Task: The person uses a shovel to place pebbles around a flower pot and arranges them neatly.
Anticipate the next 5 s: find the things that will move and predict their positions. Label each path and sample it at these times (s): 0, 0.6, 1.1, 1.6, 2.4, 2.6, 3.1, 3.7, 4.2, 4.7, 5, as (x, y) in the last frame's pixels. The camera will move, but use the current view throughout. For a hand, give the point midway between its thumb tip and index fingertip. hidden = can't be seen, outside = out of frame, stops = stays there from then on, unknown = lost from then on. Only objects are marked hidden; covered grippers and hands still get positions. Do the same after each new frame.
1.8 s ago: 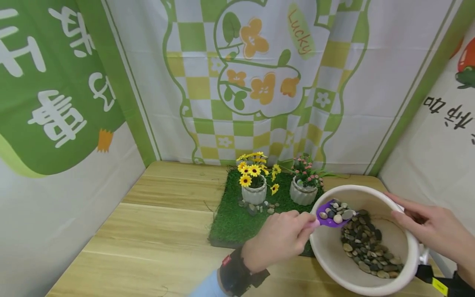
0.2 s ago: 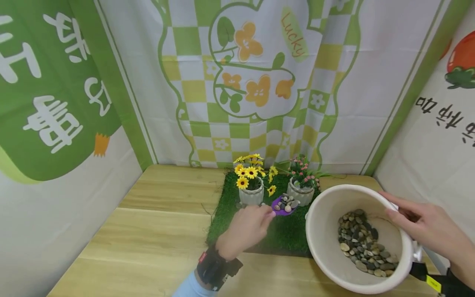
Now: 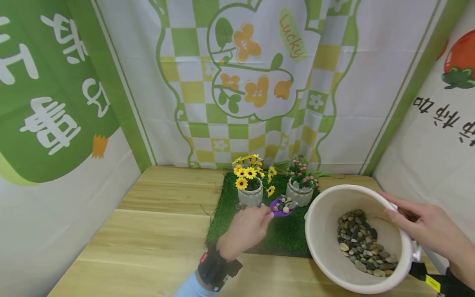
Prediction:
purple shovel with pink handle: (278, 210) (269, 210) (265, 211) (269, 208) (279, 205) (281, 205) (284, 203) (285, 200) (289, 204) (283, 196) (283, 195)
scoopful of pebbles: (284, 205) (275, 204) (269, 205) (271, 200) (280, 195) (283, 196) (283, 195) (277, 200) stops
left hand: (264, 216) (256, 215) (254, 213) (256, 209) (267, 207) (268, 207) (267, 204) (266, 201) (272, 206) (265, 203) (263, 203)

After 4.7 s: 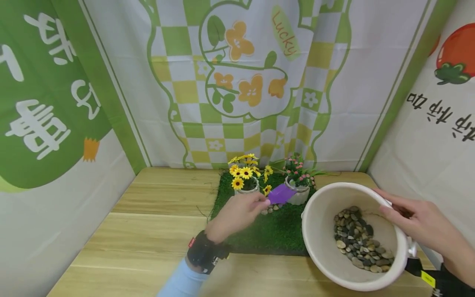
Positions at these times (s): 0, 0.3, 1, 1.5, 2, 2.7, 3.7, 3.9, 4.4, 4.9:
purple shovel with pink handle: (279, 196) (279, 194) (289, 204) (297, 212) (306, 219) (308, 226) (316, 239) (317, 242) (320, 243) (327, 246)
left hand: (262, 203) (259, 203) (267, 214) (273, 220) (282, 223) (286, 227) (299, 238) (300, 241) (301, 235) (307, 238)

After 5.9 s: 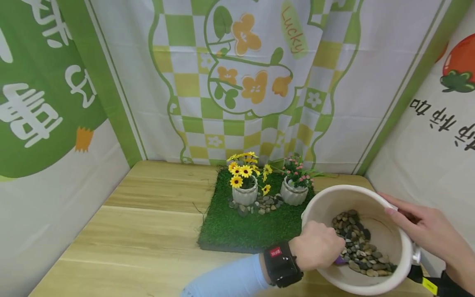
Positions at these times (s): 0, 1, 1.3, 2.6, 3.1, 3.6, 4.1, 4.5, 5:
purple shovel with pink handle: (338, 260) (340, 258) (342, 258) (344, 257) (346, 259) (353, 253) (358, 250) (362, 247) (362, 243)
white plastic bucket of pebbles: (357, 239) (362, 241) stops
left hand: (323, 251) (326, 247) (325, 244) (322, 251) (320, 254) (326, 258) (333, 257) (337, 255) (337, 252)
right hand: (372, 200) (376, 202) (378, 203) stops

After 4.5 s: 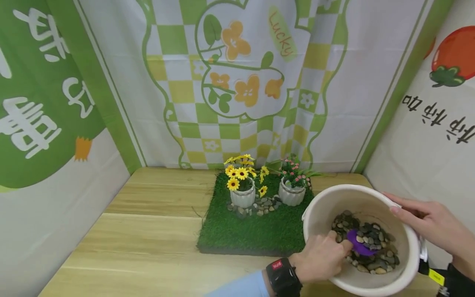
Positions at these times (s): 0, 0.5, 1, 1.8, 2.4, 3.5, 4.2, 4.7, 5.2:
purple shovel with pink handle: (359, 243) (359, 240) (355, 240) (342, 240) (332, 232) (300, 217) (282, 210) (279, 207) (279, 205)
scoopful of pebbles: (370, 236) (369, 235) (365, 236) (354, 236) (343, 226) (311, 211) (292, 204) (288, 202) (286, 200)
left hand: (335, 253) (334, 250) (332, 248) (322, 244) (311, 236) (280, 224) (265, 215) (264, 212) (266, 210)

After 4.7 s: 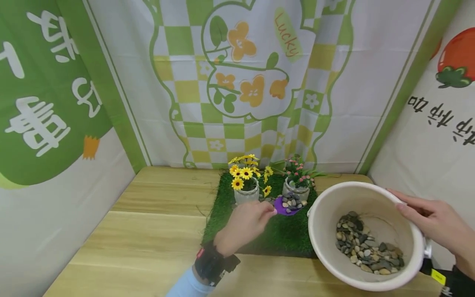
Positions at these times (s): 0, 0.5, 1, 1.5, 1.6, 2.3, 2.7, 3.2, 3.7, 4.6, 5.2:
purple shovel with pink handle: (284, 206) (284, 205) (282, 209) (286, 212) (286, 212) (286, 212) (292, 212) (289, 212) (298, 213) (302, 207) (301, 206)
scoopful of pebbles: (292, 201) (290, 200) (289, 204) (292, 208) (292, 208) (290, 208) (293, 208) (291, 208) (299, 208) (302, 204) (302, 205)
left hand: (268, 211) (270, 209) (270, 212) (272, 213) (273, 212) (273, 212) (277, 211) (274, 212) (286, 207) (288, 205) (283, 199)

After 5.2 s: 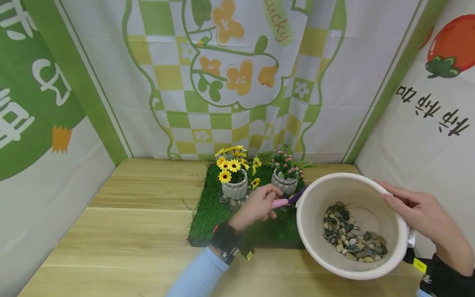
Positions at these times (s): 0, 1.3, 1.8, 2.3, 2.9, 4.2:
purple shovel with pink handle: (289, 200) (278, 194) (277, 194) (273, 199) (251, 201) (191, 197)
white plastic bucket of pebbles: (353, 226) (353, 226) (353, 226) (355, 223) (362, 219) (366, 214)
left hand: (271, 192) (258, 194) (256, 196) (252, 210) (230, 211) (174, 214)
right hand: (369, 188) (369, 187) (368, 187) (372, 187) (379, 183) (384, 179)

